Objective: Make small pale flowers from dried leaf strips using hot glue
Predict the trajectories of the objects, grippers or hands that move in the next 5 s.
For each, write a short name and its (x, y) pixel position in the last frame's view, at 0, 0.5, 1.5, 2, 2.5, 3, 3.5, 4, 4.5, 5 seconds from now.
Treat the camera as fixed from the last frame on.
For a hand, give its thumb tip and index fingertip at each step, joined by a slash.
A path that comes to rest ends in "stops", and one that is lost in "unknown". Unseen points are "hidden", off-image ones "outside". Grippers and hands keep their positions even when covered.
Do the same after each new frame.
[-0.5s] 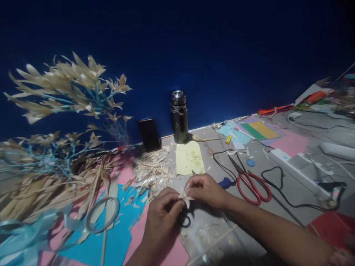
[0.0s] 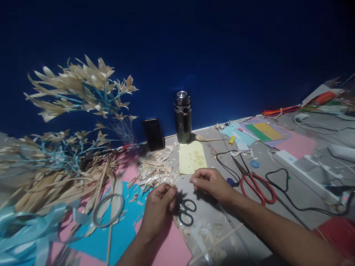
small pale dried-leaf flower: hidden hidden (173, 220) (157, 225) (143, 229) (144, 227) (144, 225) (155, 198) (154, 197) (153, 204)
left hand: (179, 186)/(174, 200) (172, 193)/(175, 201) (166, 222)/(168, 229) unknown
right hand: (190, 181)/(192, 183) (191, 182)/(192, 185) (210, 153)/(209, 158) (259, 130)/(257, 137) (210, 204)/(207, 206) (204, 202)/(197, 200) (203, 205)/(195, 200) (201, 239)/(192, 247) (195, 254)/(186, 264) (167, 242)/(171, 249)

